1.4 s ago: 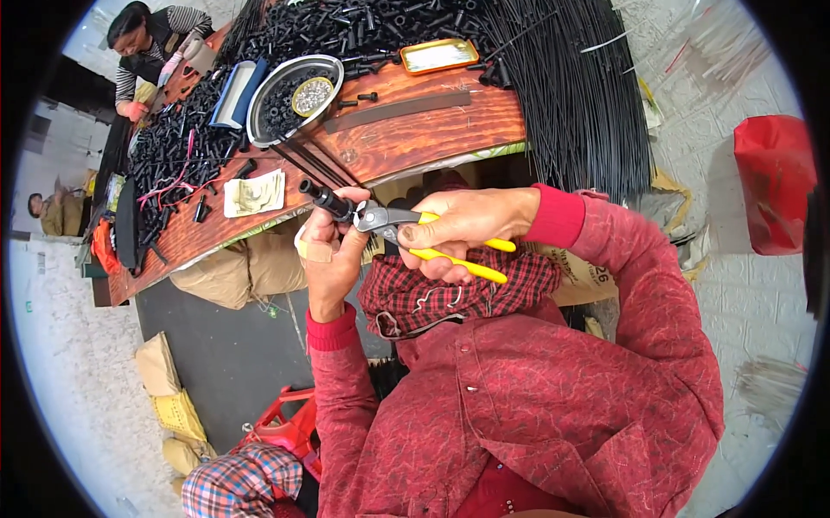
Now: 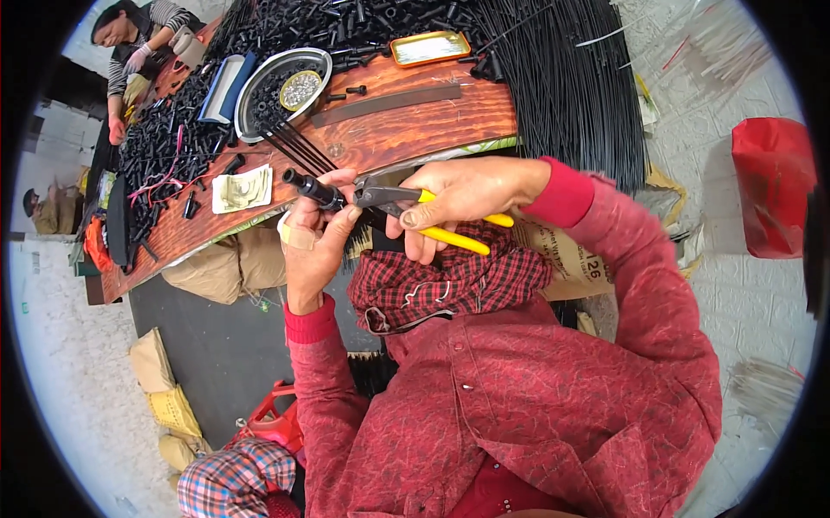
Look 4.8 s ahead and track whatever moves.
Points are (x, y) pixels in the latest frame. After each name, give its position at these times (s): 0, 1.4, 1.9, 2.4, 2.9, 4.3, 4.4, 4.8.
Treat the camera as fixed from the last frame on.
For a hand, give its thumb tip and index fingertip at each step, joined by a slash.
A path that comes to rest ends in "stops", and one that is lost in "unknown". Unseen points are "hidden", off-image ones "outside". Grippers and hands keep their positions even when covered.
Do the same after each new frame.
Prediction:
yellow-handled pincers: (418, 210) (399, 221) (397, 220) (387, 220) (431, 240) (412, 167) (399, 183) (389, 202)
black umbrella frame with ribs: (348, 205) (335, 206) (336, 213) (328, 210) (369, 212) (355, 201) (355, 197) (346, 196)
left hand: (357, 207)/(346, 172) (351, 216)/(343, 191) (351, 223)/(345, 196) (345, 226)/(346, 201) (374, 237)/(389, 208) (363, 200)/(351, 168) stops
right hand: (401, 220)/(400, 237) (382, 234)/(393, 259) (386, 236)/(401, 259) (374, 237)/(400, 255) (406, 254)/(428, 270) (398, 193)/(394, 179) (392, 201)/(385, 181) (383, 204)/(376, 186)

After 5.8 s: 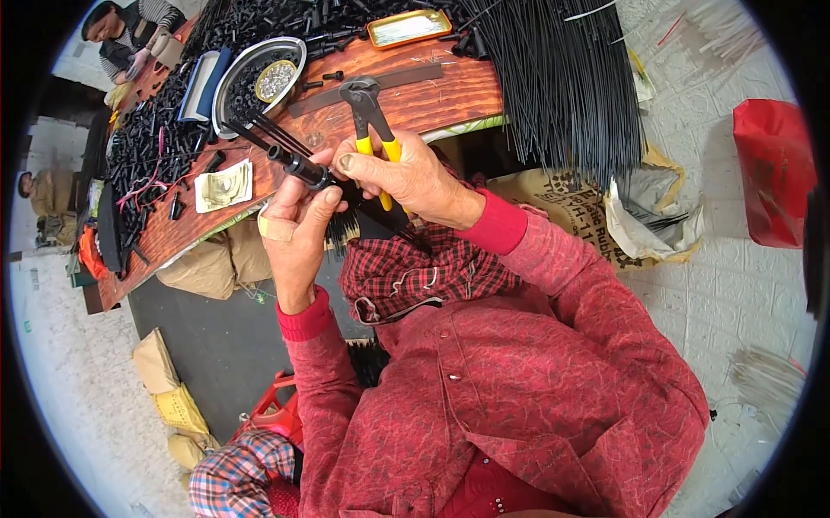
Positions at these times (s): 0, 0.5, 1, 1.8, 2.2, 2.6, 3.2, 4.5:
yellow-handled pincers: (375, 137) (370, 137) (370, 134) (394, 167) (387, 167) (398, 169) (404, 164) (395, 113)
black umbrella frame with ribs: (341, 186) (342, 187) (336, 186) (335, 191) (340, 187) (341, 190) (339, 200) (308, 203)
left hand: (335, 188)/(324, 152) (335, 186)/(323, 150) (328, 183)/(320, 147) (328, 187)/(326, 157) (329, 178)/(329, 153) (330, 185)/(329, 159) (324, 204)/(326, 165) (269, 205)/(275, 170)
right hand: (343, 160)/(330, 168) (338, 159)/(323, 160) (348, 159)/(343, 169) (383, 192)/(393, 198) (401, 174)/(408, 153) (395, 194)/(408, 183) (396, 189)/(406, 183) (387, 127)/(396, 134)

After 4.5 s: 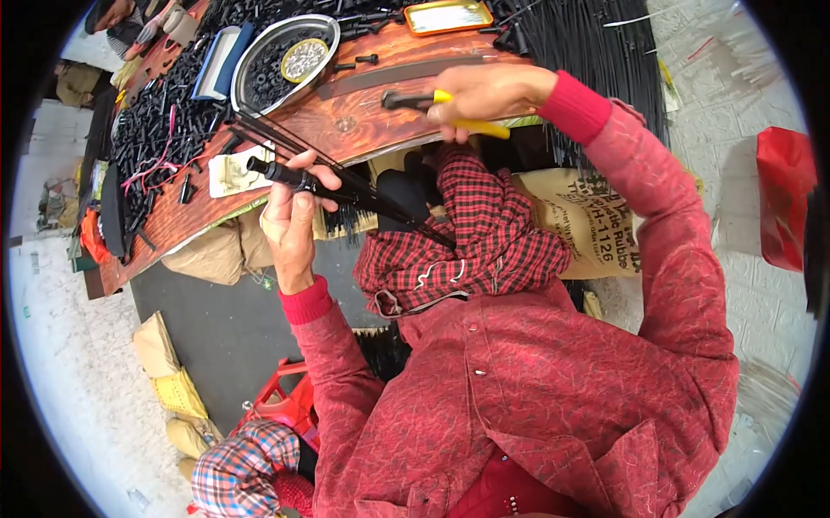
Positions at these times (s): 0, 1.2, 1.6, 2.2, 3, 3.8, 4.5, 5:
yellow-handled pincers: (437, 102) (398, 183) (398, 192) (391, 202) (398, 216) (419, 271) (420, 222) (421, 215)
black umbrella frame with ribs: (345, 192) (348, 202) (348, 212) (331, 215) (321, 215) (351, 227) (342, 215) (342, 211)
left hand: (303, 192)/(307, 154) (324, 202)/(317, 167) (318, 215)/(317, 179) (303, 222)/(312, 187) (310, 230)/(314, 192) (344, 244)/(343, 203) (339, 224)/(338, 191) (322, 215)/(318, 181)
right hand: (430, 117)/(436, 124) (394, 204)/(410, 211) (385, 215)/(416, 222) (371, 221)/(400, 232) (376, 231)/(411, 249) (404, 246)/(432, 285) (433, 251)/(441, 234) (430, 205)/(433, 260)

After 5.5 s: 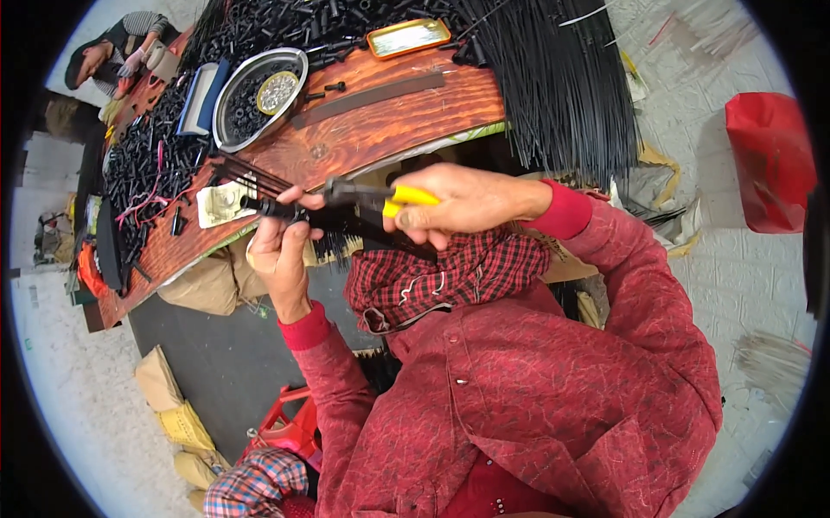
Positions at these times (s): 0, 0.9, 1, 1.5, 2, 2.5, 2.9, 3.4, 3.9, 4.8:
yellow-handled pincers: (392, 198) (447, 103) (446, 99) (403, 96) (303, 62) (387, 115) (389, 107) (386, 111) (388, 124) (359, 195)
black umbrella frame with ribs: (329, 218) (327, 218) (326, 218) (313, 224) (307, 223) (306, 219) (309, 222) (311, 207) (309, 210) (319, 197)
left hand: (301, 219)/(294, 189) (295, 216)/(287, 189) (295, 216)/(286, 189) (286, 223)/(276, 197) (291, 225)/(280, 200) (288, 223)/(280, 197) (286, 225)/(279, 201) (291, 206)/(283, 183) (312, 212)/(307, 185) (332, 201)/(323, 181)
right hand: (399, 219)/(398, 229) (439, 127)/(449, 122) (438, 123)/(448, 117) (408, 105)/(409, 96) (314, 68)/(313, 62) (394, 119)/(374, 107) (398, 112)/(391, 102) (394, 115)/(398, 102) (398, 125)/(400, 110) (358, 200)/(352, 188)

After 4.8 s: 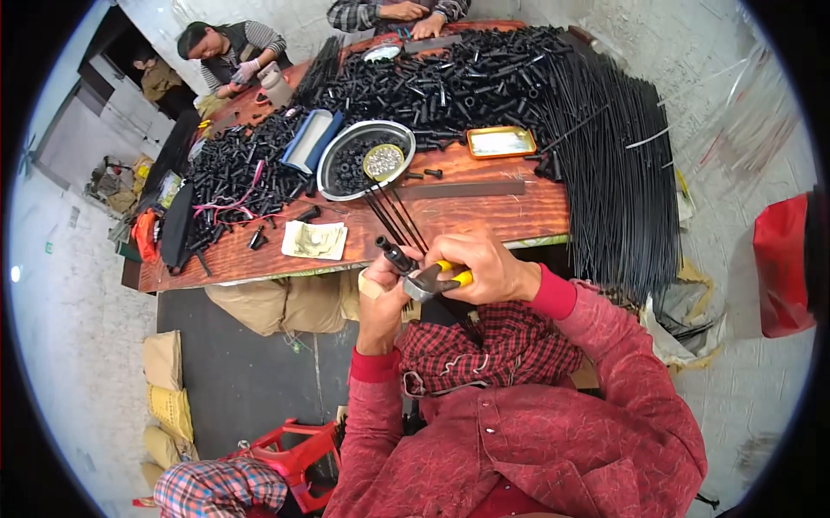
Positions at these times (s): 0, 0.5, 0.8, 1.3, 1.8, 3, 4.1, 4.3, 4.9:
yellow-handled pincers: (444, 275) (448, 281) (439, 270) (449, 242) (448, 242) (472, 260) (456, 252) (472, 259) (470, 255)
left hand: (419, 273)/(415, 255) (421, 266)/(413, 253) (414, 260)/(406, 245) (409, 270)/(408, 241) (411, 264)/(408, 239) (406, 258)/(408, 234) (413, 251)/(413, 232) stops
right hand: (441, 279)/(440, 268) (445, 273)/(439, 265) (435, 268)/(433, 255) (428, 258)/(428, 258) (428, 256)/(428, 254) (459, 276)/(467, 283) (469, 258)/(479, 256) (460, 274)/(468, 283) (453, 266)/(476, 283)

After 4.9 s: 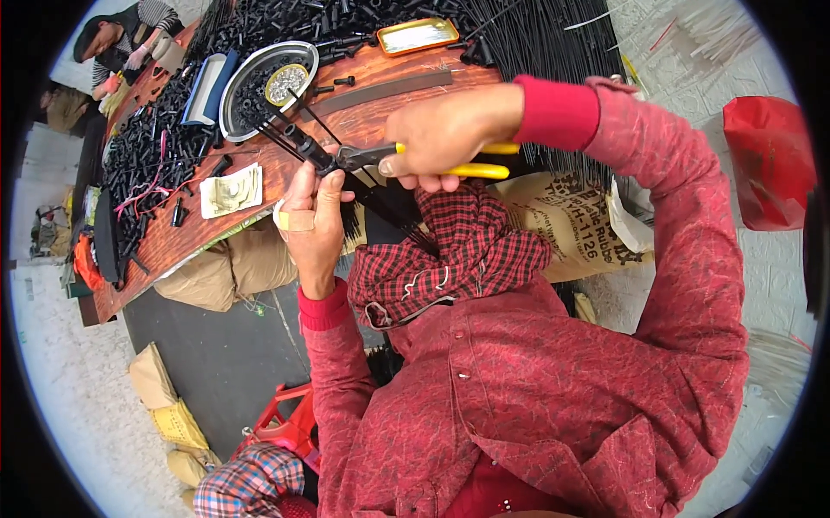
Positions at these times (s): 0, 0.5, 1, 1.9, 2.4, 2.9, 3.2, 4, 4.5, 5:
yellow-handled pincers: (402, 157) (397, 139) (394, 135) (361, 172) (364, 172) (370, 179) (369, 176) (372, 165) (358, 172) (357, 178)
black umbrella frame with ribs: (350, 181) (347, 181) (353, 184) (331, 191) (327, 194) (330, 199) (333, 200) (338, 197) (338, 195) (334, 204)
left hand: (335, 173)/(330, 147) (330, 176)/(330, 154) (336, 173)/(337, 149) (305, 180)/(304, 161) (298, 186)/(299, 161) (300, 191)/(296, 166) (307, 192)/(296, 168) (315, 190)/(303, 170) (315, 187)/(302, 168) (309, 196)/(297, 172)
right hand: (384, 174)/(417, 188) (392, 159)/(416, 159) (396, 153)/(427, 154) (357, 187)/(381, 187) (350, 187)/(375, 200) (363, 194)/(383, 203) (369, 194)/(384, 200) (393, 175)/(406, 180) (383, 180)/(399, 170) (369, 189)/(378, 171)

